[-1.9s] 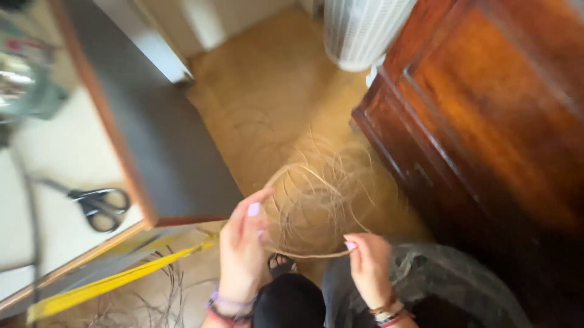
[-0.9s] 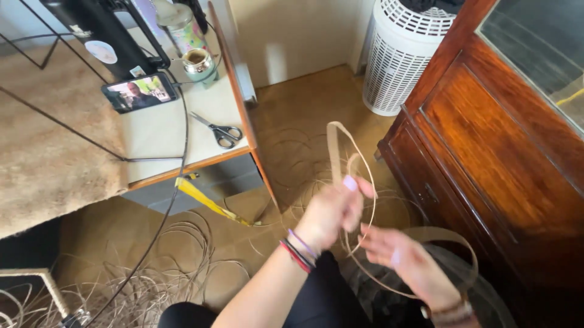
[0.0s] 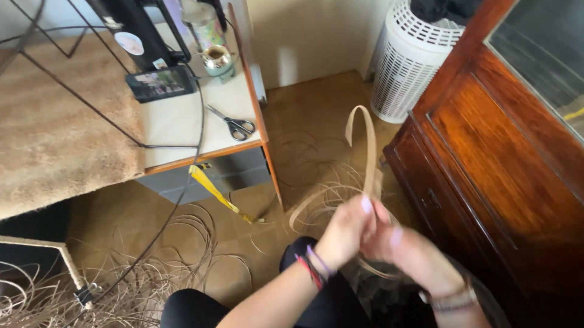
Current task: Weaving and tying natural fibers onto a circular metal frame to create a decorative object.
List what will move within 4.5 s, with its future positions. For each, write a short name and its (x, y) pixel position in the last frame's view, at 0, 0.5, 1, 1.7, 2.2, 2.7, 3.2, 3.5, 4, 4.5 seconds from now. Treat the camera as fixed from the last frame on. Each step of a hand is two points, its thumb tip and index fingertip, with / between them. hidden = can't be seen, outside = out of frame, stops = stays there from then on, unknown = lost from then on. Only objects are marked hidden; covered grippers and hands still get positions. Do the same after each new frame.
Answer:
tan fiber cord: (370, 178) (361, 240) (407, 239) (390, 230) (363, 245) (381, 278) (414, 238) (390, 269) (352, 247) (332, 261)
left hand: (368, 203)/(381, 221) (354, 189)/(369, 192) (373, 265)/(389, 268) (380, 246)/(391, 250) (334, 154)/(357, 149) (354, 210)/(372, 203) (376, 266)/(383, 275) (348, 196)/(366, 190) (318, 173)/(337, 175) (323, 219)/(337, 208)
right hand: (393, 230)/(365, 230) (368, 270)/(365, 276) (421, 155)/(416, 169) (409, 186)/(385, 179) (400, 282)/(398, 286) (406, 210)/(397, 225) (452, 147)/(419, 143) (409, 203)/(400, 214) (394, 266)/(388, 268) (357, 184)/(348, 199)

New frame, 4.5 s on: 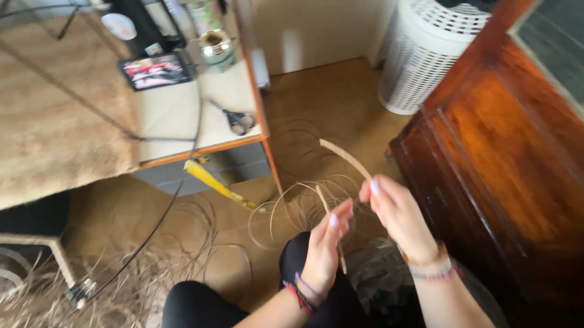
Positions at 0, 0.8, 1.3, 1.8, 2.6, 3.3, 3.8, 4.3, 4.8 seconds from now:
tan fiber cord: (344, 264) (342, 237) (369, 197) (297, 226) (291, 237) (144, 300) outside outside outside
left hand: (336, 220)/(351, 208) (327, 216)/(353, 214) (320, 254)/(330, 220) (197, 252)/(196, 246) (267, 271)/(252, 223) (220, 264)/(214, 235) (158, 295)/(124, 248) (63, 289)/(1, 243) outside
right hand: (376, 185)/(365, 200) (351, 250)/(340, 255) (346, 248)/(339, 247) (380, 222)/(372, 220) (329, 235)/(324, 231) (258, 243)/(252, 241) (186, 262)/(188, 257) (90, 254)/(91, 252) outside/(6, 193)

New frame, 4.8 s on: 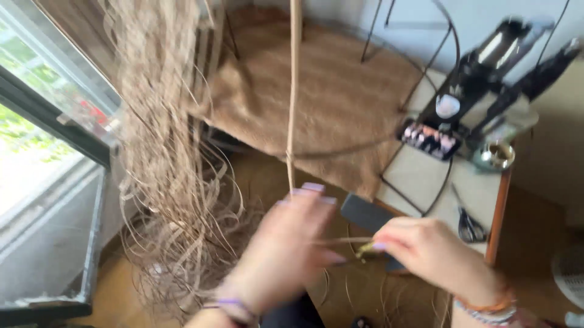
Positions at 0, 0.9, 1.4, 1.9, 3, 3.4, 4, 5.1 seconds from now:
tan fiber cord: (347, 241) (287, 172) (341, 146) (332, 122) outside outside (389, 18) (363, 29)
left hand: (315, 251)/(320, 196) (215, 188)/(221, 184) (322, 165)/(318, 159) (274, 123)/(273, 132) (375, 72)/(374, 46) (378, 7)/outside (406, 24)/(399, 28) (367, 49)/(370, 33)
right hand: (386, 243)/(383, 243) (364, 173)/(359, 184) (373, 149)/(358, 145) (393, 126)/(387, 132) outside outside (399, 102)/(388, 73) (384, 84)/(373, 72)

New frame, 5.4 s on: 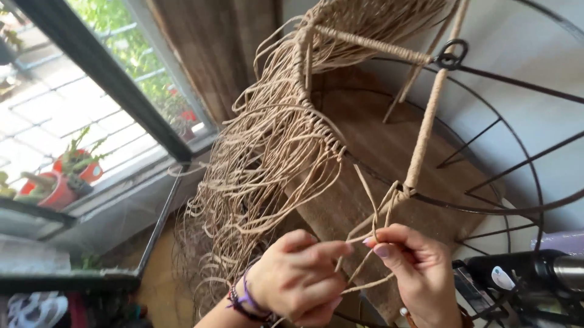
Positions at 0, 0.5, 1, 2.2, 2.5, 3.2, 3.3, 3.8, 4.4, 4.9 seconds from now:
tan fiber cord: (377, 223) (379, 228) (356, 237) (358, 221) (357, 226) (358, 222) (356, 224) (359, 219) (364, 217) (364, 216)
left hand: (339, 289)/(338, 288) (324, 255)/(332, 240) (328, 252)/(318, 265) (320, 250)/(313, 250) (330, 244)/(326, 221) (354, 245)/(347, 237) (345, 240)/(336, 241) (359, 237)/(358, 227) (363, 232)/(356, 231) (364, 231)/(359, 224)
right hand: (381, 253)/(377, 238) (387, 249)/(384, 236) (368, 259)/(367, 248) (375, 237)/(368, 229) (372, 241)/(364, 233) (370, 250)/(364, 238) (373, 248)/(365, 238) (371, 249)/(362, 235) (381, 241)/(370, 232) (378, 244)/(367, 231)

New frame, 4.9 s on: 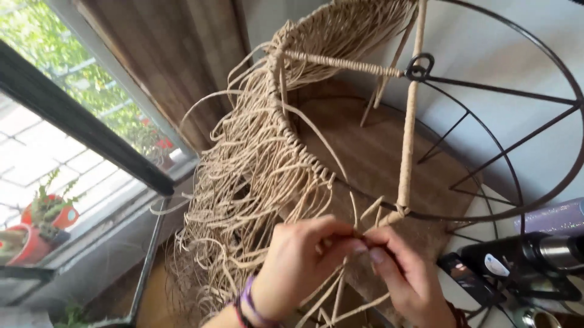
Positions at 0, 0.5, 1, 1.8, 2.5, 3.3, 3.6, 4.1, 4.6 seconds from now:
tan fiber cord: (357, 231) (349, 238) (352, 230) (374, 240) (394, 242) (382, 221) (384, 229) (378, 241) (385, 224)
left hand: (357, 250)/(352, 242) (337, 262)/(332, 249) (329, 263)/(325, 251) (358, 296)/(374, 270) (345, 144)/(340, 198) (317, 119)/(320, 166) (320, 128)/(328, 175) (322, 309)/(341, 301) (385, 234)/(381, 216)
right hand: (373, 258)/(362, 245) (367, 257)/(357, 246) (369, 254)/(358, 242) (386, 276)/(376, 262) (399, 277)/(390, 258) (382, 275)/(379, 263) (391, 275)/(380, 262) (361, 279)/(355, 286) (392, 304)/(386, 295)

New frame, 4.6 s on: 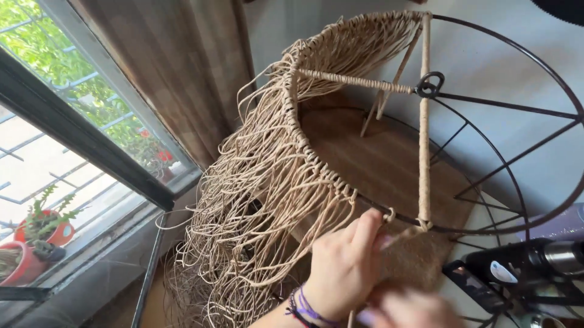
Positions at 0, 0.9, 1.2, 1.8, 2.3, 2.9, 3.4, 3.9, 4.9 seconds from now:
tan fiber cord: (383, 226) (311, 236) (290, 234) hidden hidden hidden hidden hidden hidden
left hand: (384, 235)/(380, 217) (260, 271)/(260, 280) (177, 248)/(158, 259) (347, 312)/(353, 309) outside outside outside outside outside
right hand: (390, 308)/(385, 298) (365, 192)/(359, 174) (370, 181)/(363, 165) (403, 304)/(420, 268) outside outside outside outside outside

